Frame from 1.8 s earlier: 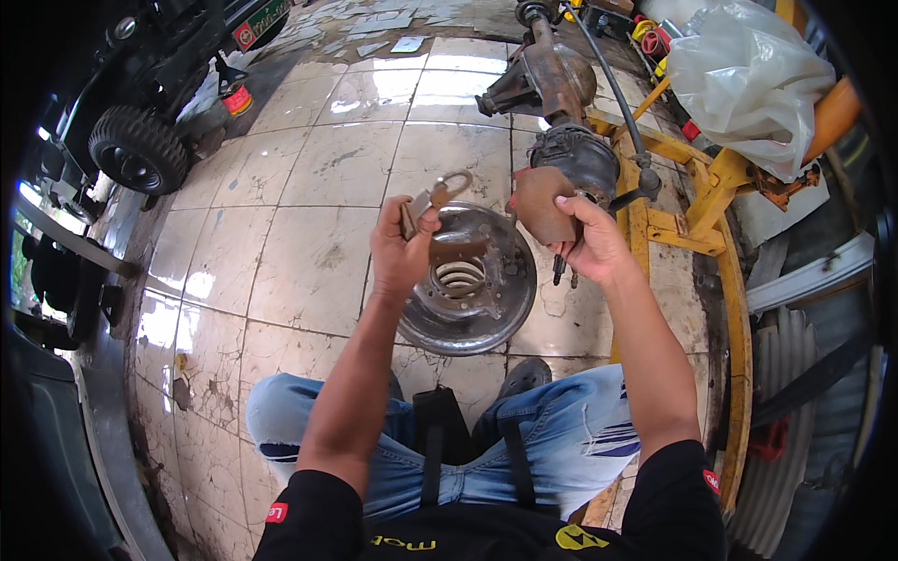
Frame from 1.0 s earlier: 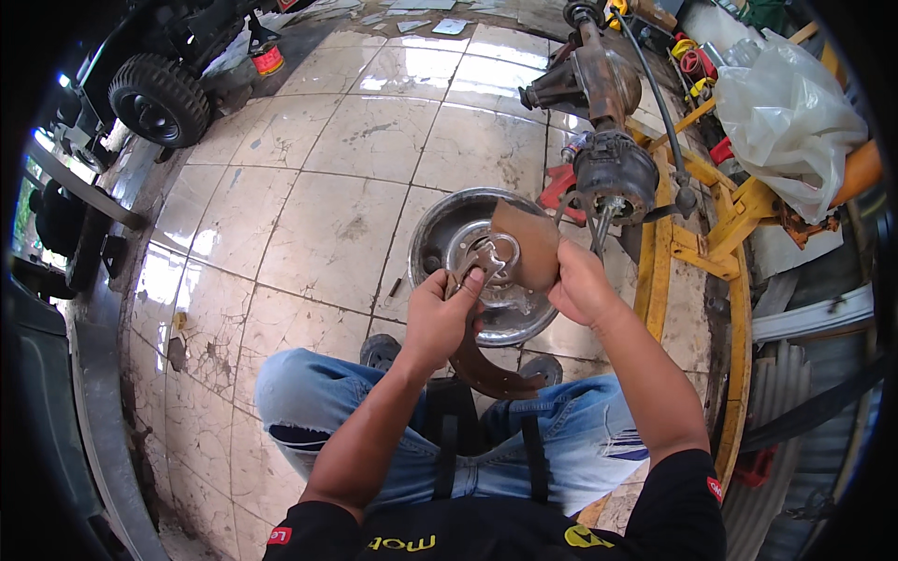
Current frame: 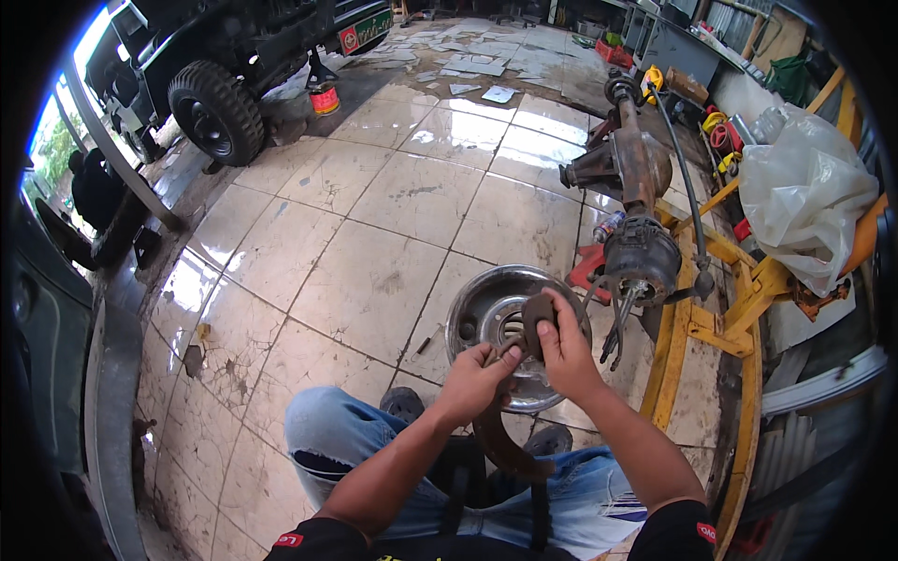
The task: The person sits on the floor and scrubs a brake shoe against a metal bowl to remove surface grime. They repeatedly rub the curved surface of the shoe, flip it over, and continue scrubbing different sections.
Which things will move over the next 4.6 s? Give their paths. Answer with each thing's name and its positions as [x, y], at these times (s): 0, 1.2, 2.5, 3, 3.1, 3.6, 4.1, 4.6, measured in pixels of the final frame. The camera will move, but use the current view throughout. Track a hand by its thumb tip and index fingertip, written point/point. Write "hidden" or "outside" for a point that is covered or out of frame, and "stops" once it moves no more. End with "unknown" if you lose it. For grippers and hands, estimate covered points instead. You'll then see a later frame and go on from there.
curved rusty brake shoe: [488, 418] [481, 410] [479, 406] [492, 388] [505, 362] [500, 359] [493, 358] [489, 359]
brown piece of sandpaper: [537, 320] [534, 324] [564, 296] [547, 304] [572, 292] [579, 288] [568, 296] [564, 294]
left hand: [519, 347]/[516, 363] [512, 348]/[505, 361] [507, 338]/[503, 355] [518, 343]/[512, 337] [523, 360]/[520, 340] [515, 363]/[513, 355] [507, 371]/[505, 363] [505, 372]/[502, 363]
right hand: [543, 319]/[549, 287] [540, 323]/[545, 289] [567, 291]/[570, 269] [542, 308]/[543, 284] [568, 293]/[568, 271] [575, 287]/[584, 266] [565, 292]/[576, 272] [561, 294]/[574, 272]

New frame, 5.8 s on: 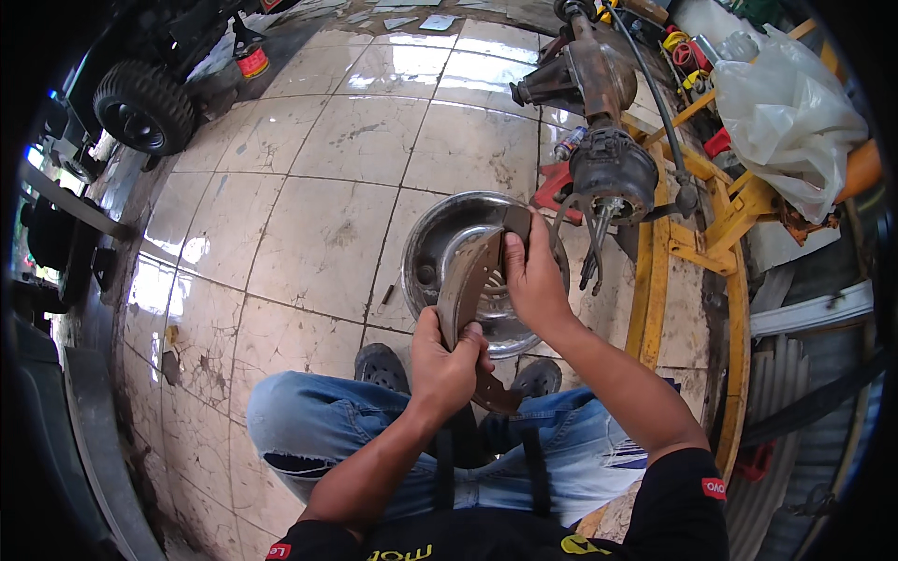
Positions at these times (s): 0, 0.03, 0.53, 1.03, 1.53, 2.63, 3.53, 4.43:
curved rusty brake shoe: [456, 309] [456, 310] [463, 311] [474, 316] [467, 308] [476, 311] [471, 308] [461, 306]
brown piece of sandpaper: [516, 230] [516, 231] [521, 224] [534, 208] [526, 220] [534, 211] [534, 210] [522, 215]
left hand: [478, 327]/[470, 321] [476, 326]/[468, 320] [482, 328]/[472, 322] [494, 335]/[485, 328] [488, 327]/[479, 319] [494, 327]/[482, 315] [487, 329]/[480, 319] [479, 329]/[470, 317]
right hand: [515, 231]/[536, 203] [512, 235]/[534, 205] [517, 230]/[538, 203] [527, 215]/[547, 191] [527, 221]/[552, 194] [527, 220]/[551, 194] [528, 214]/[551, 194] [512, 230]/[538, 200]

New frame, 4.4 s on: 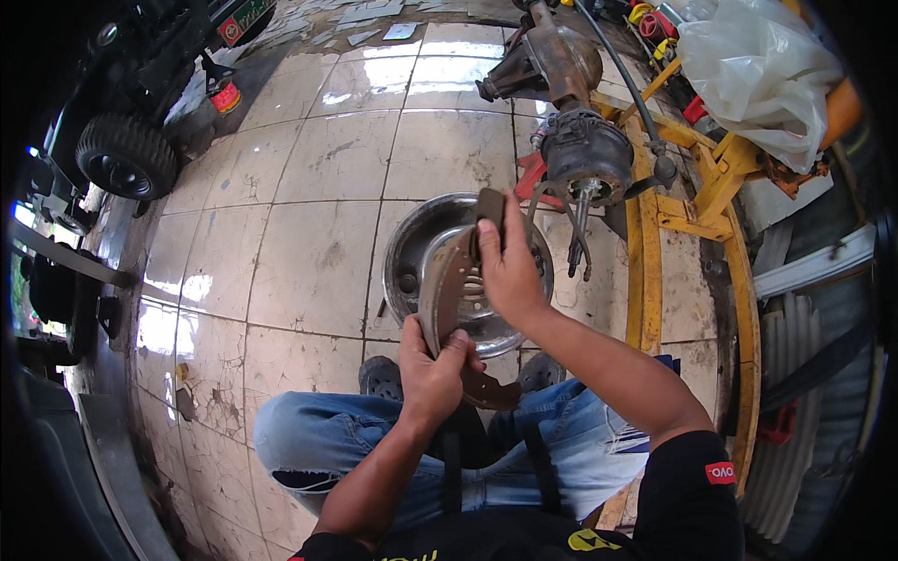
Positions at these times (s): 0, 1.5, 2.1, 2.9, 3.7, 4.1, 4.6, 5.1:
curved rusty brake shoe: [441, 313] [449, 314] [442, 314] [439, 314] [450, 318] [445, 314] [448, 317] [457, 321]
brown piece of sandpaper: [490, 215] [502, 219] [485, 242] [495, 220] [497, 226] [486, 243] [489, 243] [509, 228]
left hand: [460, 333]/[451, 322] [472, 335]/[462, 326] [467, 333]/[457, 324] [463, 326]/[454, 320] [473, 335]/[459, 325] stops
right hand: [480, 231]/[505, 197] [491, 230]/[519, 199] [476, 251]/[505, 216] [481, 228]/[505, 202] [483, 232]/[487, 225] [475, 248]/[476, 245] [477, 249]/[480, 254] [495, 236]/[496, 239]

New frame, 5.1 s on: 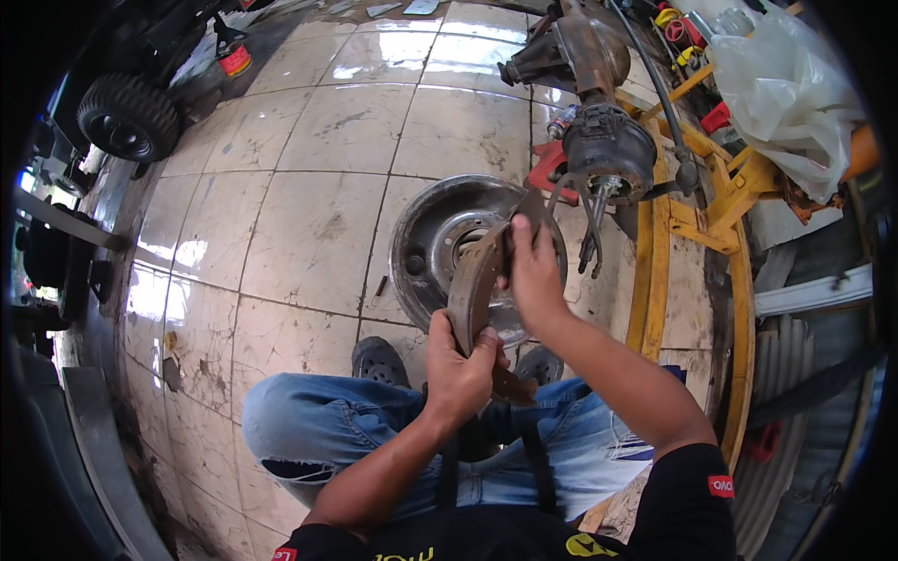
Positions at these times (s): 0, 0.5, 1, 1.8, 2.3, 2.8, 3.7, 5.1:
brown piece of sandpaper: [529, 215] [525, 209] [518, 219] [512, 222] [507, 230] [508, 231] [522, 211] [519, 213]
right hand: [515, 222]/[513, 225] [509, 218]/[514, 214] [508, 228]/[510, 224] [499, 231]/[508, 224] [502, 234]/[507, 225] [493, 237]/[508, 214] [512, 219]/[516, 208] [507, 226]/[513, 215]

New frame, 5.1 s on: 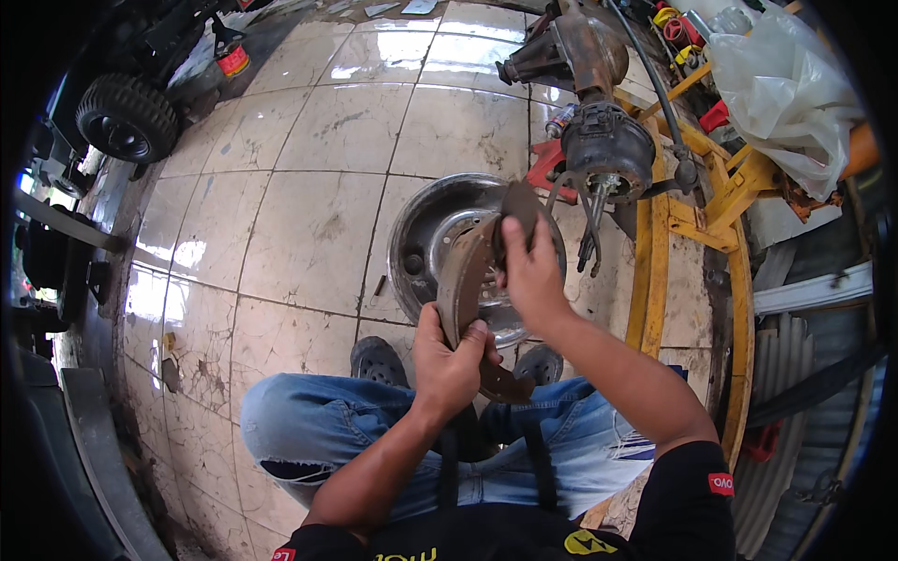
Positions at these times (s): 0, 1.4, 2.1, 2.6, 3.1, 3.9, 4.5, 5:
curved rusty brake shoe: [457, 302] [448, 292] [442, 289] [441, 298] stops
brown piece of sandpaper: [519, 212] [558, 206] [549, 195] [477, 237] [484, 239] [497, 224] [488, 238] [484, 240]
left hand: [479, 323]/[469, 313] [471, 309]/[463, 301] [465, 306]/[457, 298] stops
right hand: [507, 225]/[513, 214] [576, 185]/[565, 168] [547, 219]/[545, 183] [497, 276]/[473, 231] [500, 281]/[468, 253] [506, 264]/[482, 232] [500, 278]/[470, 248] [498, 280]/[466, 251]

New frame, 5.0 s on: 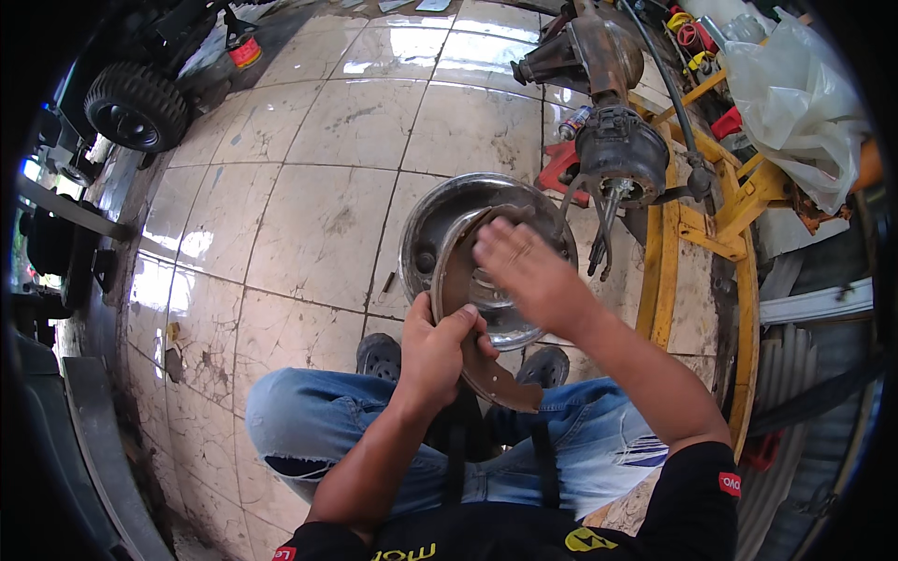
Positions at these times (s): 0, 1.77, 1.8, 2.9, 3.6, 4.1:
brown piece of sandpaper: [498, 238] [485, 252] [485, 251] [523, 209] [485, 251] [491, 253]
left hand: [470, 305]/[466, 300] [463, 304]/[460, 301] [462, 303]/[459, 301] [470, 306]/[462, 292] [469, 312]/[468, 305] [459, 321]/[464, 301]
right hand: [510, 279]/[479, 249] [495, 287]/[470, 254] [491, 294]/[465, 261] [522, 254]/[502, 208] [500, 289]/[467, 260] [507, 288]/[476, 261]

